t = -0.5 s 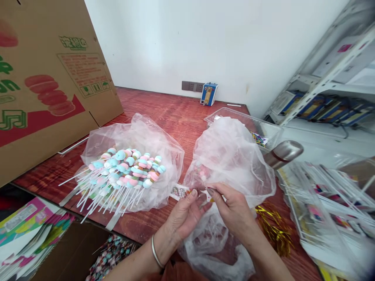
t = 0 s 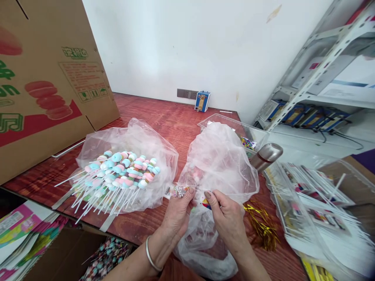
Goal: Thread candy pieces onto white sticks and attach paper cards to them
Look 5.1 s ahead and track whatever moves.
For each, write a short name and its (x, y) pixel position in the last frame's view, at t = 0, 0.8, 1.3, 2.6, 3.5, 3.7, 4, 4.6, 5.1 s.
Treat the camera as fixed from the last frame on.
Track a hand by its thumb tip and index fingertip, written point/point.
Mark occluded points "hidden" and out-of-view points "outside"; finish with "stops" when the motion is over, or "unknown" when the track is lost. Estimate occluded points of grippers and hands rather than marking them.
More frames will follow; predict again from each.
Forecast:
printed clear candy wrapper: (193, 195) (185, 202) (40, 235) (149, 188) (173, 191) (175, 190) (179, 189) (182, 187) (184, 185)
pastel candy skewer: hidden hidden (139, 186) (187, 204) (199, 216) (195, 213) (194, 215) (195, 207) (195, 205)
left hand: (194, 187)/(190, 188) (183, 194)/(181, 194) (34, 223)/(38, 231) (146, 181)/(142, 179) (173, 182)/(170, 183) (177, 178)/(175, 179) (185, 175)/(183, 182) (192, 180)/(187, 181) (189, 178)/(189, 182)
right hand: (206, 192)/(211, 209) (201, 205)/(193, 203) (118, 196)/(118, 205) (214, 234)/(205, 213) (222, 244)/(211, 235) (215, 244)/(207, 231) (209, 239)/(198, 247) (212, 235)/(206, 229) (209, 231)/(206, 238)

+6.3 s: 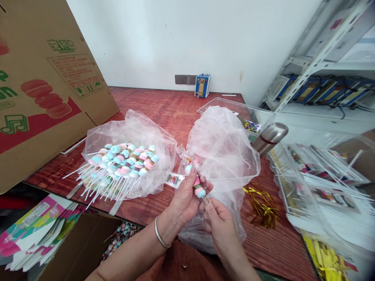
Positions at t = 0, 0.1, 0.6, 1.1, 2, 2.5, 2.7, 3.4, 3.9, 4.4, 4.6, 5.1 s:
printed clear candy wrapper: (188, 165) (187, 165) (189, 169) (187, 169) (192, 173) (192, 173) (194, 173) (194, 171) (196, 171) (204, 174) (209, 179) (228, 186)
pastel candy skewer: (195, 180) (196, 180) (196, 182) (195, 182) (197, 181) (198, 181) (199, 182) (199, 180) (198, 173) (204, 174) (209, 179) (228, 186)
left hand: (195, 168)/(199, 176) (196, 169)/(200, 175) (196, 164)/(197, 167) (192, 163)/(195, 167) (190, 159)/(193, 166) (195, 160)/(198, 164) (194, 161)/(199, 166) (194, 158)/(200, 163) (204, 168)/(207, 168) (215, 184)/(223, 184) (218, 195)/(226, 191) (231, 208)/(233, 207)
right hand: (205, 199)/(202, 211) (204, 201)/(201, 206) (210, 203)/(206, 203) (207, 204)/(203, 210) (211, 203)/(207, 209) (210, 200)/(206, 206) (210, 194)/(207, 209) (208, 199)/(206, 209) (209, 199)/(203, 203) (215, 193)/(211, 194) (221, 200)/(217, 208) (234, 214)/(226, 224)

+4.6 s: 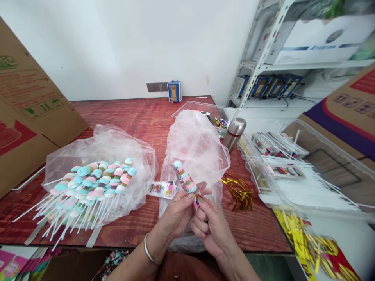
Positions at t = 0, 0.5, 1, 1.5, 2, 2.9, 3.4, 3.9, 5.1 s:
printed clear candy wrapper: (186, 180) (205, 182) (197, 175) (177, 163) (185, 168) (207, 182) (200, 172) (203, 171) (190, 190)
pastel candy skewer: (186, 180) (205, 182) (197, 175) (177, 163) (185, 168) (207, 182) (200, 172) (203, 171) (190, 190)
gold twist tie: hidden hidden hidden (223, 182) (233, 161) (192, 193) (194, 188) (196, 186) (189, 204)
left hand: (195, 193)/(204, 188) (209, 203)/(212, 202) (205, 192)/(205, 195) (189, 178)/(187, 179) (185, 179)/(185, 184) (191, 191)/(194, 191) (194, 184)/(193, 188) (196, 189)/(202, 192) (158, 196)/(174, 204)
right hand: (199, 198)/(199, 206) (211, 208)/(208, 219) (207, 202)/(203, 211) (225, 163)/(223, 165) (239, 158)/(236, 160) (201, 204)/(195, 200) (196, 191)/(198, 182) (199, 190)/(198, 196) (194, 209)/(194, 213)

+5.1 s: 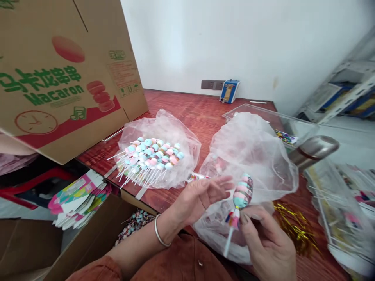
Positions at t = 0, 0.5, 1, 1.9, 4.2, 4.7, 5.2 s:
printed clear candy wrapper: (242, 194) (191, 204) hidden hidden hidden hidden hidden
pastel candy skewer: (242, 194) (191, 204) hidden hidden hidden hidden hidden
printed clear candy wrapper: (197, 179) (197, 179) (200, 177) (217, 177) hidden (208, 176) (209, 177)
pastel candy skewer: hidden hidden hidden hidden (189, 135) (247, 199) (245, 205)
left hand: (218, 185)/(230, 200) (169, 219)/(180, 239) (131, 248)/(149, 246) (217, 171)/(214, 170) unknown
right hand: (244, 215)/(243, 219) (195, 202)/(194, 210) (185, 184)/(185, 186) (227, 172)/(225, 173) (190, 161)/(187, 171) (269, 239)/(256, 227) (277, 247)/(266, 233)

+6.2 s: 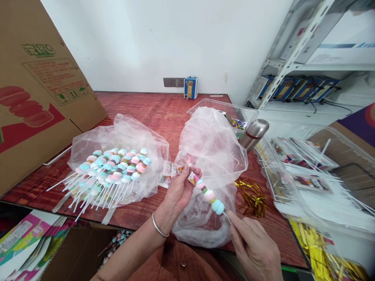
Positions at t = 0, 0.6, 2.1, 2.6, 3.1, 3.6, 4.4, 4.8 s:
printed clear candy wrapper: (184, 173) (186, 176) (195, 179) (193, 175) (196, 176) (198, 168) (210, 175) (206, 176)
pastel candy skewer: (209, 196) (202, 196) (201, 187) (197, 180) (196, 176) (198, 168) (210, 175) (206, 176)
left hand: (190, 165)/(190, 167) (192, 166)/(191, 168) (194, 161)/(199, 165) (197, 163)/(200, 164) (200, 162)/(201, 167) (207, 175)/(211, 178) (219, 193)/(220, 195) (216, 195)/(213, 196)
right hand: (232, 224)/(226, 212) (220, 217)/(211, 225) (213, 203)/(209, 215) (209, 200)/(201, 211) (208, 202)/(204, 200) (210, 194)/(201, 192) (219, 197)/(214, 205) (228, 202)/(226, 214)

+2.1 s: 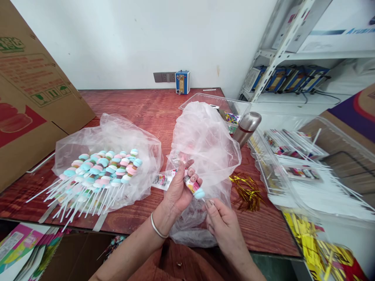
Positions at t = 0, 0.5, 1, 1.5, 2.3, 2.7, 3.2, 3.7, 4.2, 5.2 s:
printed clear candy wrapper: (187, 178) (185, 175) (188, 175) (190, 166) (203, 173) (198, 175) (203, 179) (210, 187) (216, 179) (210, 167)
pastel candy skewer: (194, 187) (190, 179) (188, 175) (190, 166) (203, 173) (198, 175) (203, 179) (210, 187) (216, 179) (210, 167)
gold twist tie: hidden hidden hidden hidden hidden hidden (230, 178) (243, 176) (205, 186) (198, 178)
left hand: (185, 160)/(192, 163) (188, 161)/(192, 162) (192, 160)/(194, 165) (200, 173)/(204, 176) (212, 192)/(213, 193) (208, 193)/(207, 194) (213, 194)/(208, 191) (193, 184)/(199, 189) (195, 186)/(202, 178) (201, 179)/(204, 180)
right hand: (207, 202)/(203, 213) (203, 199)/(195, 210) (202, 201)/(198, 199) (203, 192)/(195, 190) (212, 195)/(208, 203) (222, 199)/(220, 212) (231, 162)/(230, 164) (256, 167)/(253, 170) (213, 189)/(212, 193) (200, 183)/(199, 185)

